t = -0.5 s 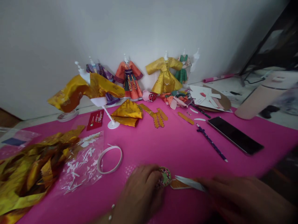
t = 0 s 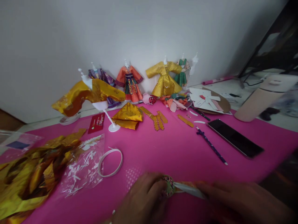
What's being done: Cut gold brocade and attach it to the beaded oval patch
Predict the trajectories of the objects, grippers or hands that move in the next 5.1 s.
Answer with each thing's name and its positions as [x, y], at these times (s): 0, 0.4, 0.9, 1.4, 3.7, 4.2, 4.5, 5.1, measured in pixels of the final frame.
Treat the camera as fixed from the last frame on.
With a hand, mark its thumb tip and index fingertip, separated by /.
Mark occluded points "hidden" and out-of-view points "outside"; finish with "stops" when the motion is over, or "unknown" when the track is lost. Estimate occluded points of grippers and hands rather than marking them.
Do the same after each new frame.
left hand: [161, 193]/[171, 185] [161, 194]/[171, 191] [163, 194]/[171, 190] [165, 194]/[170, 190] [168, 194]/[173, 189] [168, 197]/[171, 192] [167, 199]/[175, 188] [167, 197]/[174, 188]
right hand: [220, 205]/[193, 188] [219, 207]/[190, 188] [218, 205]/[189, 188] [220, 206]/[190, 185] [216, 207]/[187, 184] [216, 203]/[192, 189] [216, 205]/[197, 192] [215, 208]/[192, 191]

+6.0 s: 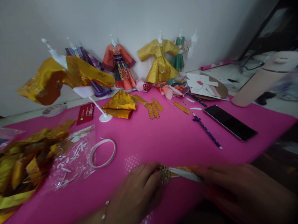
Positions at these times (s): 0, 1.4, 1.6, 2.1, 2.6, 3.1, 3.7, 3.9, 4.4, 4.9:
red-handled scissors: [201, 179] [201, 187] [201, 188] [200, 188] [198, 188] stops
green beaded oval patch: [162, 175] [164, 178] [164, 178] [159, 170] [165, 185] [169, 189] stops
left hand: [160, 183]/[166, 177] [163, 187]/[168, 182] [163, 187]/[169, 178] [156, 180]/[159, 173] [161, 191]/[166, 186] [165, 199]/[168, 196] stops
right hand: [210, 191]/[187, 176] [212, 198]/[183, 181] [211, 193]/[186, 181] unknown

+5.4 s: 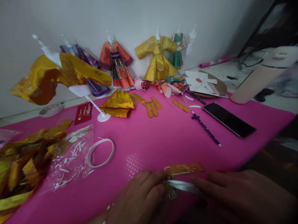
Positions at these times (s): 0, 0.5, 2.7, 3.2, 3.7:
red-handled scissors: [198, 189] [197, 188] [198, 184] [197, 179] [197, 174]
green beaded oval patch: [170, 189] [170, 188] [163, 179] stops
left hand: [167, 196]/[168, 193] [167, 197]/[167, 195] [159, 185]/[164, 184] [158, 183]/[163, 180] [162, 184]/[167, 182]
right hand: [219, 192]/[193, 190] [219, 194]/[194, 189] [212, 194]/[190, 175] unknown

